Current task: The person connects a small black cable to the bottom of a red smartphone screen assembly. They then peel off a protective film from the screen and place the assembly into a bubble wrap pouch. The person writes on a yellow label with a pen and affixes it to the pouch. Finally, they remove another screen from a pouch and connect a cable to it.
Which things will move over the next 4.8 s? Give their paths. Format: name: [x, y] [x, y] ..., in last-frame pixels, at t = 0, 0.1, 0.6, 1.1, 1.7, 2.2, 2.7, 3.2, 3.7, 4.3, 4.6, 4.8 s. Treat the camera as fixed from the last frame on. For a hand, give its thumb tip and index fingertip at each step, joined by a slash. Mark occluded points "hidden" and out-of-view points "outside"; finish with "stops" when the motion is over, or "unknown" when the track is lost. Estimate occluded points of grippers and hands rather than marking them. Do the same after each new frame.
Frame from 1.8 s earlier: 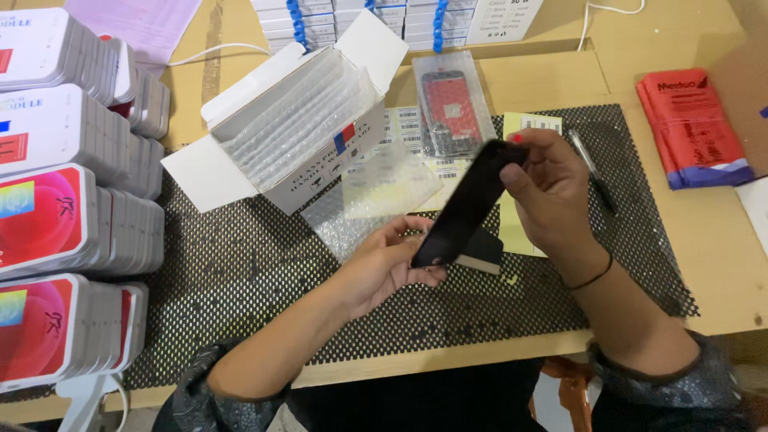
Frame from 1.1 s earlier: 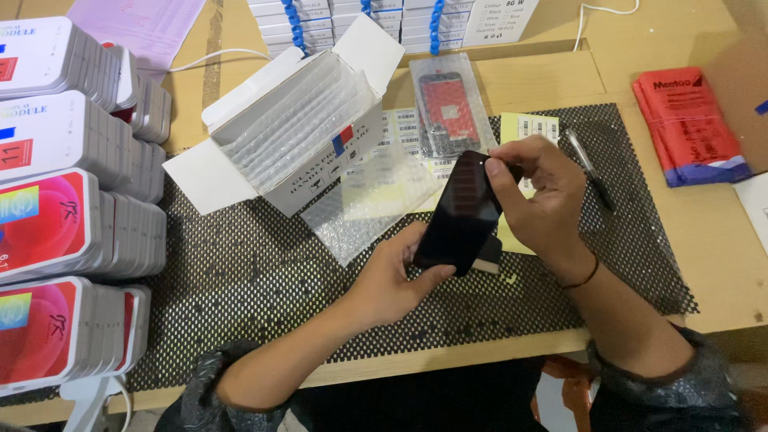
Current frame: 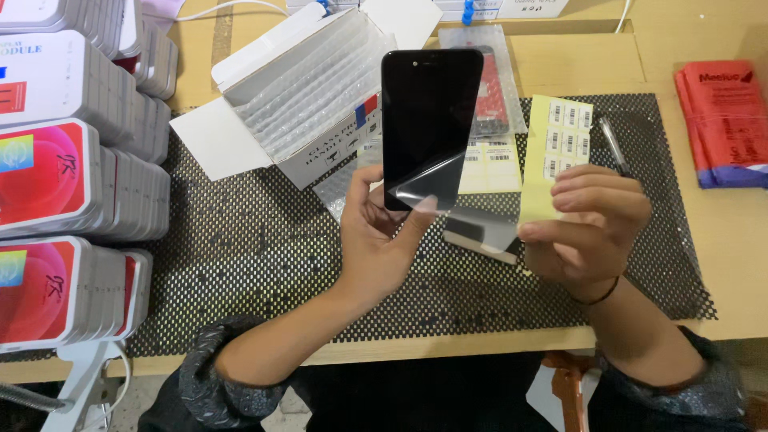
smartphone screen assembly with red back: [428, 130] [419, 126] [422, 115] [426, 118] [430, 119] [431, 119] [434, 124] [421, 123] [414, 122] [417, 123] [426, 127] [451, 131]
clear protective film: [470, 217] [473, 218] [500, 218] [506, 217] [503, 219] [501, 221] [495, 225] [483, 227] [420, 261] [418, 261] [428, 258] [481, 177]
left hand: [433, 205]/[407, 178] [431, 204]/[401, 175] [430, 206]/[397, 159] [433, 210]/[401, 155] [434, 211]/[403, 162] [434, 211]/[405, 161] [432, 212]/[402, 168] [429, 207]/[403, 164] [427, 207]/[397, 171] [436, 214]/[400, 176] [434, 208]/[405, 169] [425, 188]/[421, 153]
right hand: [525, 234]/[527, 228] [549, 219]/[546, 222] [586, 182]/[601, 189] [604, 192]/[602, 186] [598, 188]/[591, 182] [596, 194]/[590, 183] [589, 189]/[584, 185] [549, 221]/[545, 212] [401, 323]/[408, 320] [408, 323]/[408, 320] [424, 310]/[428, 311] [520, 199]/[526, 202]

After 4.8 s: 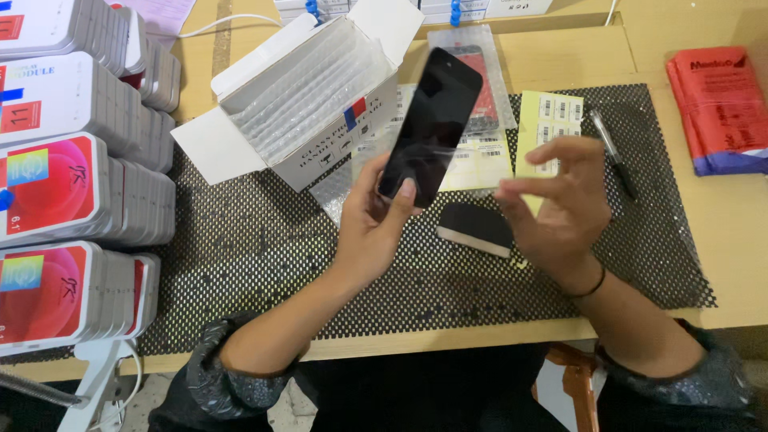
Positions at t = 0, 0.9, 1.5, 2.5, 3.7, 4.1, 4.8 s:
smartphone screen assembly with red back: [431, 127] [447, 200] [426, 168] [447, 145] [415, 240] [415, 243] [419, 250]
clear protective film: [462, 170] [465, 198] [435, 177] [449, 144] [415, 240] [416, 243] [420, 247]
black felt-edged squeegee: [476, 229] [476, 229] [476, 229] [476, 229] [476, 229] [474, 227] [422, 302]
left hand: [408, 183]/[405, 150] [417, 200]/[438, 206] [392, 172]/[411, 191] [408, 191]/[428, 170] [419, 191]/[416, 187] [412, 188]/[412, 190] [412, 194]/[406, 200]
right hand: [500, 190]/[507, 192] [521, 151]/[525, 152] [524, 142]/[525, 146] [486, 156]/[472, 141] [445, 233]/[435, 219] [476, 250]/[483, 207] [443, 311]/[419, 302]

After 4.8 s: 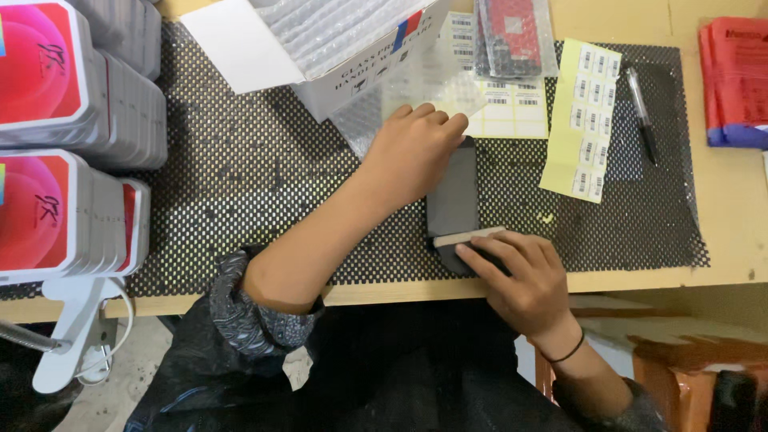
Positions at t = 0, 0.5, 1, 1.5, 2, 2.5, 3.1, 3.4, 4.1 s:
smartphone screen assembly with red back: [454, 198] [454, 198] [454, 198] [454, 198] [454, 198] [454, 198] [454, 198] [450, 188] [439, 183]
clear protective film: [454, 194] [459, 200] [459, 196] [461, 191] [459, 187] [452, 166] [435, 184] [448, 186] [442, 179]
black felt-edged squeegee: [466, 250] [462, 261] [462, 259] [462, 252] [461, 241] [453, 211] [475, 166] [487, 141] hidden
left hand: [451, 135]/[445, 142] [438, 149]/[466, 134] [445, 141]/[462, 128] [440, 142]/[463, 124] [447, 136]/[466, 118] [463, 99]/[448, 90] [448, 89]/[431, 87] [448, 121]/[436, 104] [447, 141]/[433, 126]
right hand: [484, 259]/[461, 249] [490, 280]/[453, 263] [490, 274]/[453, 260] [493, 270]/[453, 254] [485, 258]/[451, 246] [477, 220]/[446, 214] [477, 154]/[447, 140] [474, 146]/[477, 119] [439, 238]/[432, 216]

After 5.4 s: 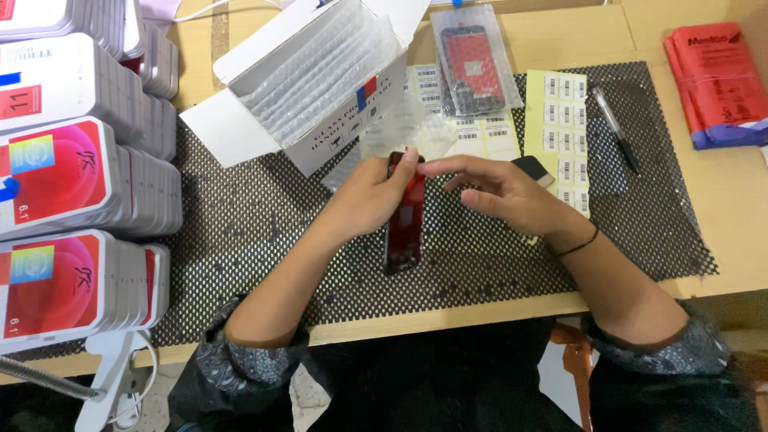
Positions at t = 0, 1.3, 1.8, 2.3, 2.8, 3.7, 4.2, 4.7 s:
smartphone screen assembly with red back: [404, 212] [502, 112] [518, 92] [471, 118] [427, 166] [423, 201] [417, 188] [417, 188]
black felt-edged squeegee: [530, 172] [530, 172] [530, 172] [530, 172] [530, 172] [530, 172] [588, 173] [537, 203]
bubble wrap pouch: [390, 134] [400, 178] [413, 186] [421, 170] [421, 167] [420, 202] [417, 187] [417, 187]
black and clear pen: [616, 130] [616, 130] [616, 130] [616, 130] [616, 130] [618, 122] [619, 117] [679, 121]
yellow barcode label sheet: [558, 142] [558, 142] [558, 142] [558, 142] [558, 142] [569, 143] [588, 138] [570, 163]
left hand: [416, 153]/[398, 209] [437, 181]/[416, 138] [431, 160]/[427, 132] [450, 206]/[421, 107] [455, 193]/[421, 106] [437, 173]/[428, 140] [565, 190]/[573, 150] [546, 214]/[526, 197]
right hand: [456, 193]/[423, 168] [527, 105]/[548, 65] [545, 94]/[586, 47] [506, 122]/[536, 76] [456, 161]/[448, 144] [575, 134]/[570, 113] [631, 139]/[638, 122] [676, 108]/[685, 106]

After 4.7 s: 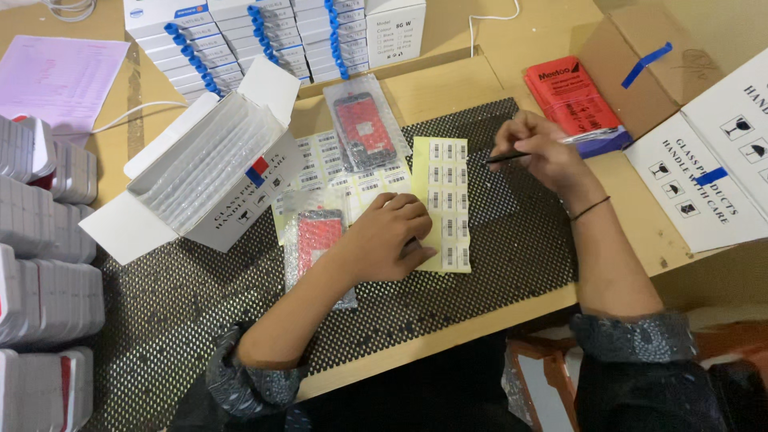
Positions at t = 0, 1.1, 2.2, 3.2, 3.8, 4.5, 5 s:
black and clear pen: [528, 151] [474, 172] [477, 173] [505, 147] [436, 163] stops
left hand: [434, 252]/[415, 241] [424, 234]/[418, 198] [425, 232]/[420, 198] [425, 233]/[415, 192] [412, 213]/[396, 185] [414, 222]/[406, 198] [411, 216]/[405, 198]
right hand: [514, 143]/[524, 139] [431, 184]/[445, 189] [431, 182]/[445, 186] [458, 161]/[478, 164] [430, 190]/[429, 185] [427, 213]/[422, 194] [418, 204]/[419, 195]

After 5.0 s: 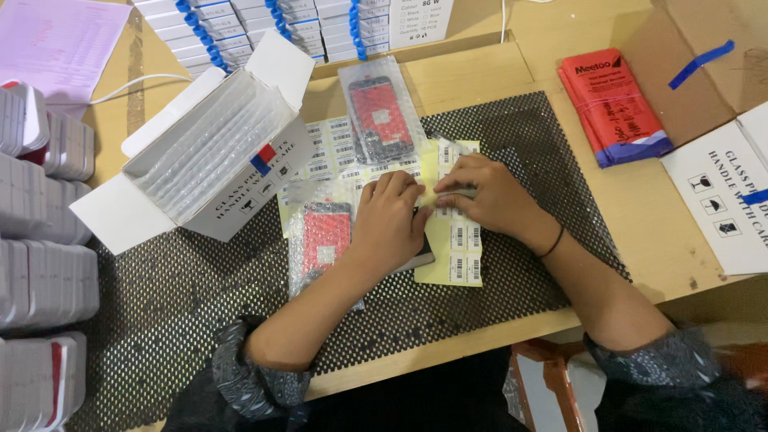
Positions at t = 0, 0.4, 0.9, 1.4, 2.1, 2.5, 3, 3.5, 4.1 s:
smartphone screen assembly with red back: [325, 245] [325, 245] [325, 245] [325, 254] [327, 250] [340, 227] [325, 227] [345, 251] [340, 241]
bubble wrap pouch: [324, 242] [324, 242] [324, 242] [325, 252] [324, 243] [338, 217] [320, 212] [343, 237] [339, 228]
yellow barcode label sheet: [450, 212] [448, 216] [447, 218] [430, 230] stops
small white barcode label: [442, 205] [444, 207] [467, 210] [376, 223] [348, 204] [348, 202] [362, 195] [324, 236] [328, 224]
left hand: [427, 213]/[421, 192] [427, 213]/[422, 198] [425, 214]/[420, 189] [289, 211]/[297, 210] [284, 225]/[264, 206] [313, 226]/[324, 213] [299, 211]/[309, 206] [308, 234]/[319, 199] [303, 229]/[312, 206]
right hand: [436, 200]/[437, 190] [438, 201]/[440, 194] [480, 226]/[477, 223] [383, 219]/[379, 211] [347, 206]/[348, 199] [349, 197]/[350, 196] [364, 195]/[372, 195] [331, 233]/[338, 230] [339, 218]/[342, 210]

